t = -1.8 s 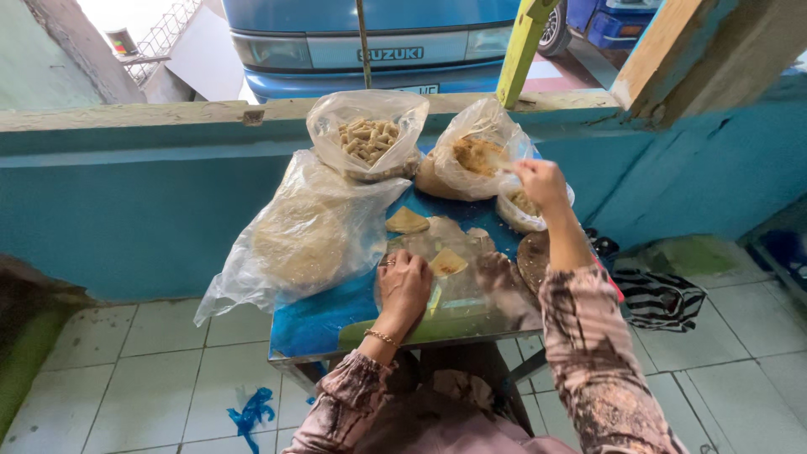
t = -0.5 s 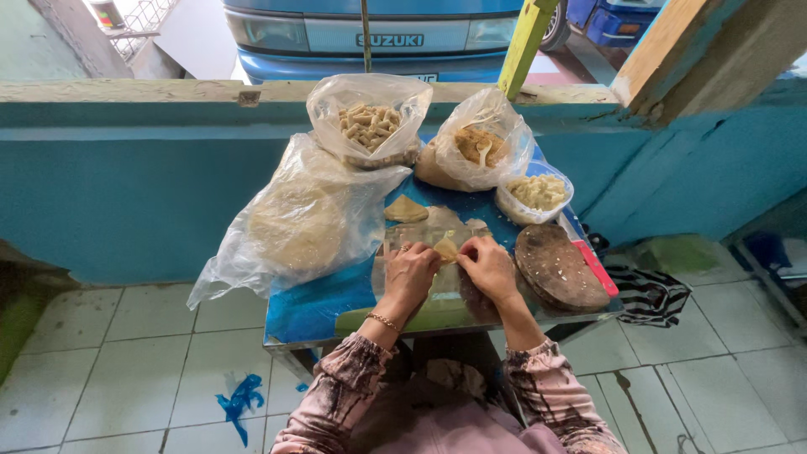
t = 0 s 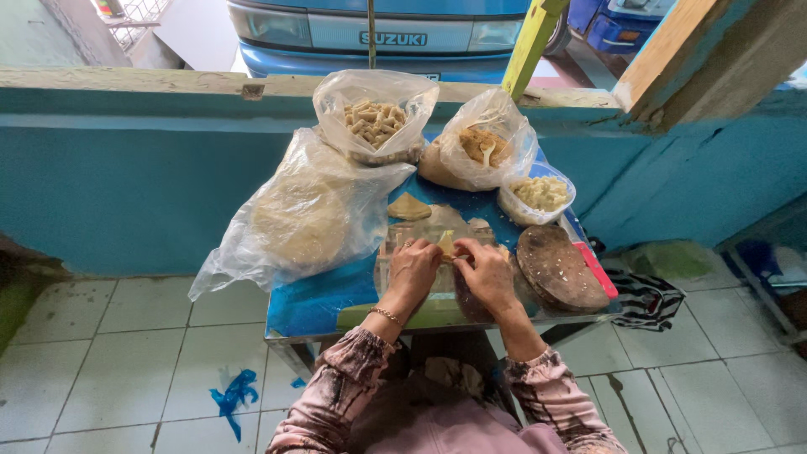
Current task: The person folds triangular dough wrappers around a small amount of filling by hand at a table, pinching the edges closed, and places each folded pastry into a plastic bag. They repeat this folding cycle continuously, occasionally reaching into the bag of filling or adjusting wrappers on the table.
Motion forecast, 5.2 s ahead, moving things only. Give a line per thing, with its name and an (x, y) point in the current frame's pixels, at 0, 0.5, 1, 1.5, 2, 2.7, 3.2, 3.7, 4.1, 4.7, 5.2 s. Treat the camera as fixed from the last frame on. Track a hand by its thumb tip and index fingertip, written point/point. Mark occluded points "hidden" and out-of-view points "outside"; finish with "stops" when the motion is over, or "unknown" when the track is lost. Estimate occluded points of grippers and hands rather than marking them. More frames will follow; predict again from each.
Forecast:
left hand: (439, 258)/(440, 256) (438, 256)/(437, 256) (446, 271)/(445, 272) (443, 267)/(442, 266) (443, 268)/(443, 267) (444, 267)/(444, 267) (449, 264)/(445, 263) (441, 264)/(440, 265) (427, 247)/(430, 235) (411, 233)/(418, 227) (400, 229)/(401, 219)
right hand: (456, 260)/(456, 245) (447, 258)/(448, 254) (455, 266)/(454, 260) (451, 262)/(452, 259) (455, 273)/(455, 261) (454, 271)/(456, 262) (455, 262)/(457, 256) (451, 262)/(453, 259) (444, 276)/(448, 261) (447, 206)/(444, 198) (411, 211)/(412, 203)

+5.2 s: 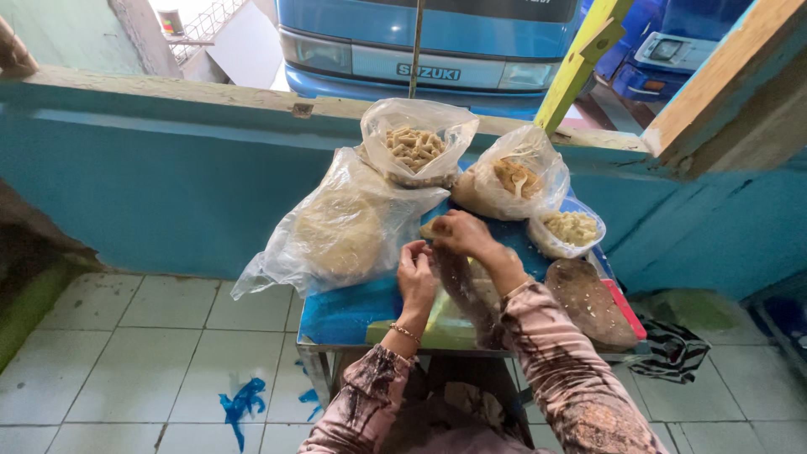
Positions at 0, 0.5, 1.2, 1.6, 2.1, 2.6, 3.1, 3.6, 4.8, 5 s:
stack of triangular dough wrappers: (430, 231) (452, 236) (435, 255) (438, 255) (438, 255) (437, 257) (423, 252) (425, 255) (417, 255) (417, 255)
single thin dough wrapper: hidden hidden hidden hidden hidden hidden (459, 246) (453, 251) (481, 240) (458, 253)
left hand: (423, 251)/(425, 242) (436, 249)/(441, 242) (437, 256)/(434, 255) (439, 259)/(435, 256) (440, 261)/(433, 257) (435, 260)/(433, 255) (416, 252)/(412, 247) (426, 254)/(423, 251) (415, 250)/(409, 249) (413, 250)/(407, 248)
right hand: (435, 234)/(437, 228) (449, 226)/(449, 221) (445, 256)/(441, 251) (445, 256)/(442, 250) (445, 259)/(441, 254) (441, 260)/(441, 255) (478, 230)/(478, 228) (455, 254)/(456, 248) (484, 234)/(480, 231) (463, 268)/(460, 262)

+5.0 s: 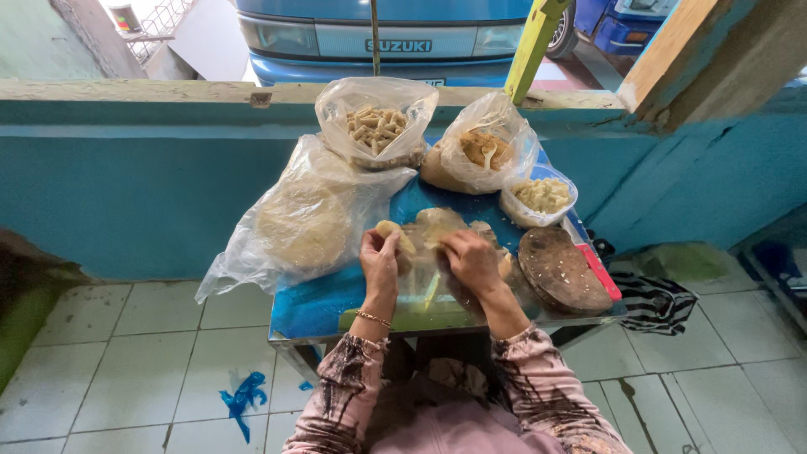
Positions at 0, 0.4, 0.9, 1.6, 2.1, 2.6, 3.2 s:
stack of triangular dough wrappers: (395, 237) (402, 241) (403, 241) (403, 240) (404, 242) (404, 240) (423, 244)
left hand: (394, 233)/(388, 231) (401, 233)/(397, 234) (402, 233)/(399, 233) (403, 234)/(399, 232) (403, 233)/(399, 233) (406, 233)/(401, 233) (425, 239)/(425, 242)

